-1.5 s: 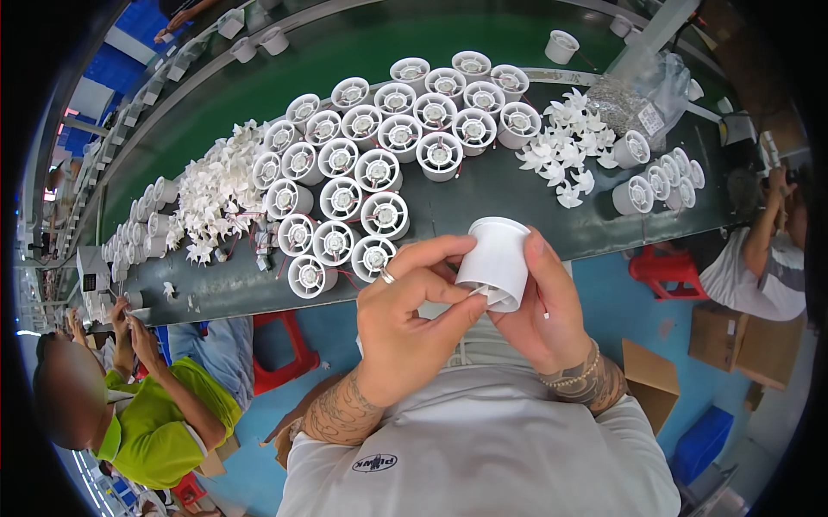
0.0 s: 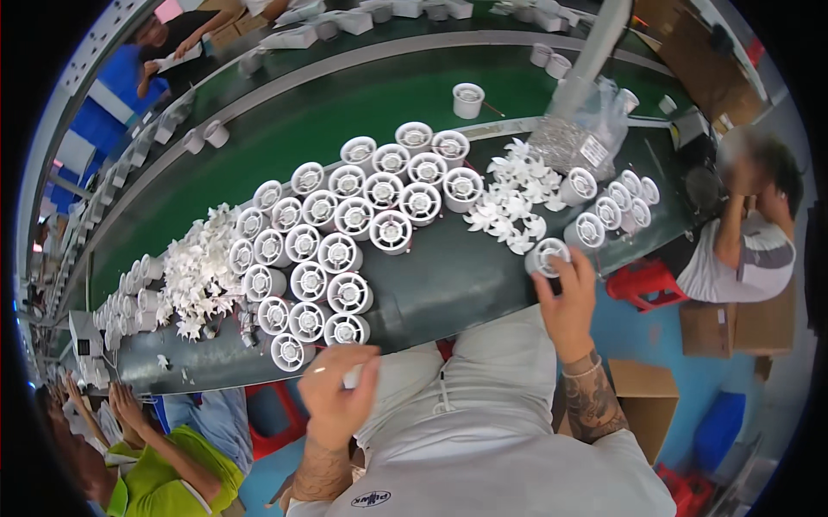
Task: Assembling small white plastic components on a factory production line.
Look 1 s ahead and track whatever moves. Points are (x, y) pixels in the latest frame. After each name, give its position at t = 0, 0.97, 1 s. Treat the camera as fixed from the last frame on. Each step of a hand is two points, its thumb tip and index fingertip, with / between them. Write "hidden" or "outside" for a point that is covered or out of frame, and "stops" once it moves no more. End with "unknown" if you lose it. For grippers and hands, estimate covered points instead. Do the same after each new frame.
white round plastic fan housing: (547, 258) (544, 237) (544, 237)
white round plastic fan housing: (467, 101) (390, 110) (393, 129)
left hand: (366, 358)/(364, 354) (222, 345)/(206, 338) (219, 343)/(203, 337)
right hand: (535, 282)/(550, 259) (450, 94)/(449, 86) (463, 114)/(463, 102)

